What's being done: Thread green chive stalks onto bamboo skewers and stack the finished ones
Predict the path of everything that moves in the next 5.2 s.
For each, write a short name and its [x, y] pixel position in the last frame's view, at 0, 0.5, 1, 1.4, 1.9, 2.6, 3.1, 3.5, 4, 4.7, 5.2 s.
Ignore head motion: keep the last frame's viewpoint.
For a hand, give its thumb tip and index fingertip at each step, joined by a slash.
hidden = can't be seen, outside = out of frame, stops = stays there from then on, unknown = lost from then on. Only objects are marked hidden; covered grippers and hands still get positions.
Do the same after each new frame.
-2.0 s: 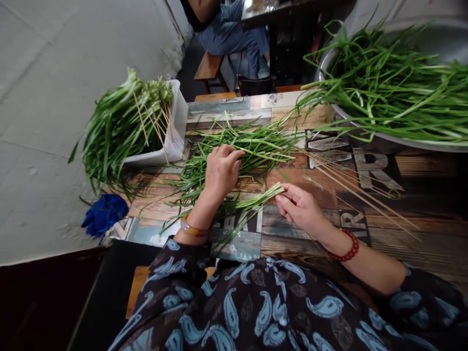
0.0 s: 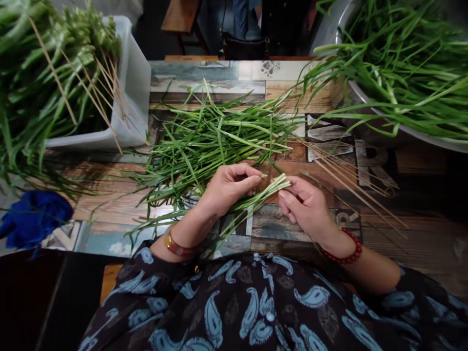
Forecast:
bamboo skewer with threaded chives: [262, 197] [258, 198] [257, 198] [257, 199] [257, 199] [253, 199] [252, 200] [252, 202] [248, 203] [252, 207] [254, 205]
left hand: [265, 181]/[264, 182] [267, 183]/[269, 182] [264, 183]/[267, 182] [265, 183]/[268, 182] [260, 180]/[268, 180] [266, 182]/[263, 184] [268, 187]/[261, 188] [270, 191]/[260, 194] [269, 185]/[262, 191] [275, 190]/[266, 194] [272, 194]/[268, 195]
right hand: [278, 193]/[273, 187] [274, 193]/[269, 189] [273, 194]/[267, 189] [272, 194]/[266, 188] [272, 192]/[265, 189] [268, 194]/[267, 194] [269, 196]/[268, 198] [269, 197]/[269, 200] [263, 197]/[265, 199] [265, 200]/[268, 202] [269, 198]/[272, 200]

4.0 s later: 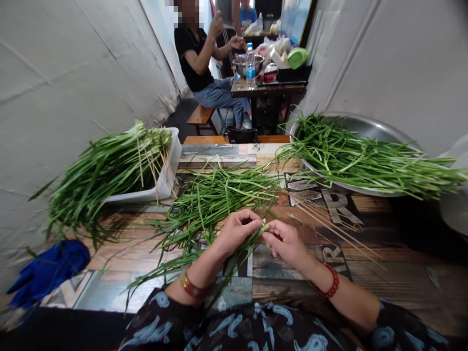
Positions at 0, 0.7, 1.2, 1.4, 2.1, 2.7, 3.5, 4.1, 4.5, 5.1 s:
bamboo skewer with threaded chives: [251, 239] [254, 242] [256, 240] [256, 240] [259, 250] [251, 237] stops
left hand: [265, 222]/[261, 228] [270, 224]/[264, 230] [268, 228]/[266, 232] [268, 227]/[265, 232] [274, 241]/[270, 240] [262, 220]/[258, 222] [268, 226]/[265, 229] [264, 225]/[264, 223] [266, 224]/[264, 230] [265, 221]/[260, 229]
right hand: [263, 234]/[264, 236] [264, 236]/[267, 238] [267, 235]/[270, 237] [268, 233]/[270, 228] [277, 233]/[274, 233] [273, 236]/[269, 235] [272, 235]/[267, 239] [274, 232]/[271, 238] [273, 232]/[270, 238] [269, 236]/[267, 241]

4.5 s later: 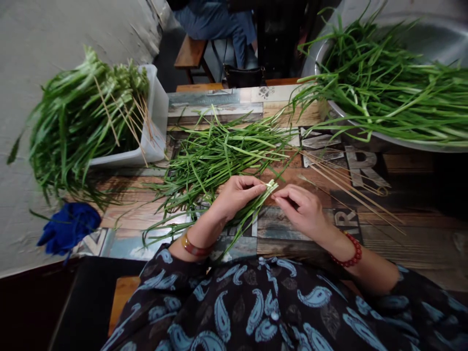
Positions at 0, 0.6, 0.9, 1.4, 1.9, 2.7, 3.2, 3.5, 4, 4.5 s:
green chive stalk: hidden hidden hidden hidden [249, 160] [241, 187] [246, 188] stops
left hand: [271, 189]/[268, 195] [269, 185]/[263, 193] [274, 191]/[268, 193] [266, 160]/[269, 158] [269, 154]/[270, 153] [265, 178]/[262, 179] [266, 183]/[270, 184] [264, 181]/[264, 185] stops

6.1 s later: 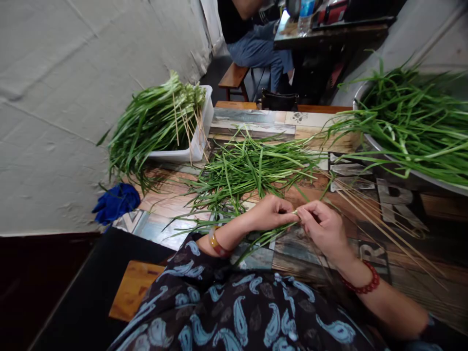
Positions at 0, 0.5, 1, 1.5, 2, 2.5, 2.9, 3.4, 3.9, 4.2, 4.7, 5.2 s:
bamboo skewer with threaded chives: [275, 231] [278, 210] [277, 211] [281, 210] [283, 207] [284, 207] [283, 206] [282, 207] [281, 210] [282, 211] [278, 212] [275, 216]
green chive stalk: hidden hidden [259, 174] [271, 190] [274, 194] [276, 195] [275, 194] [275, 196] hidden hidden hidden hidden
left hand: [305, 220]/[287, 226] [290, 191]/[288, 194] [275, 171]/[274, 172] [291, 183]/[287, 185] [293, 190]/[291, 191] [295, 191]/[291, 192] [294, 191]/[290, 192] [294, 194]/[289, 197] [293, 200]/[287, 205] [298, 204]/[294, 206] [296, 204]/[288, 207] [278, 171]/[283, 173]
right hand: [298, 209]/[299, 216] [295, 213]/[294, 220] [295, 216]/[294, 222] [300, 214]/[297, 218] [301, 211]/[294, 210] [301, 211]/[293, 210] [302, 211]/[294, 210] [301, 211]/[294, 214] [297, 210]/[294, 215] [297, 211]/[294, 215] [298, 214]/[295, 221] [297, 220]/[296, 227]

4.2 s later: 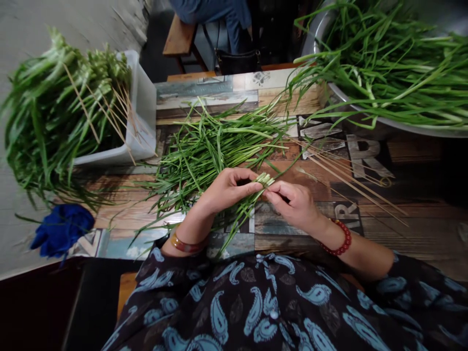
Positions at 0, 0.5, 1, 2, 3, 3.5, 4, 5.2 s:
bamboo skewer with threaded chives: [251, 198] [248, 200] [245, 205] [248, 204] [248, 204] [249, 203] [251, 200] [264, 185]
green chive stalk: hidden hidden hidden hidden [234, 167] [235, 165] [240, 162] [255, 170]
left hand: [265, 188]/[264, 190] [263, 188]/[258, 192] [243, 154]/[249, 154] [233, 140]/[231, 147] [250, 157]/[247, 159] [250, 153]/[249, 158] [252, 158]/[253, 158] [275, 164]/[271, 164]
right hand: [267, 193]/[266, 199] [269, 197]/[267, 204] [269, 203]/[269, 210] [270, 201]/[271, 210] [269, 202]/[270, 210] [270, 202]/[270, 210] [273, 198]/[272, 207] [286, 185]/[279, 188]

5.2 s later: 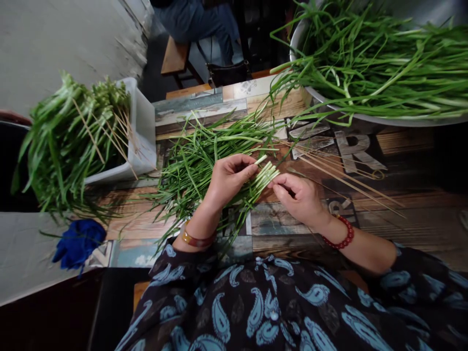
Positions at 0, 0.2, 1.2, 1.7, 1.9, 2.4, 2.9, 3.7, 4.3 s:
bamboo skewer with threaded chives: [254, 188] [254, 189] [255, 194] [248, 197] [246, 196] [252, 188] [252, 191] [247, 197] [244, 197]
left hand: [262, 168]/[259, 167] [262, 169]/[258, 168] [259, 172]/[260, 175] [80, 121]/[33, 90] [79, 120]/[59, 104] [246, 153]/[250, 146] [255, 172]/[258, 175] [258, 184]/[262, 180] [256, 180]/[252, 195]
right hand: [275, 186]/[270, 190] [275, 187]/[268, 190] [274, 189]/[269, 193] [271, 191]/[267, 193] [271, 190]/[267, 193] [274, 188]/[267, 192] [272, 188]/[267, 192] [268, 191]/[264, 195] [269, 194]/[266, 202]

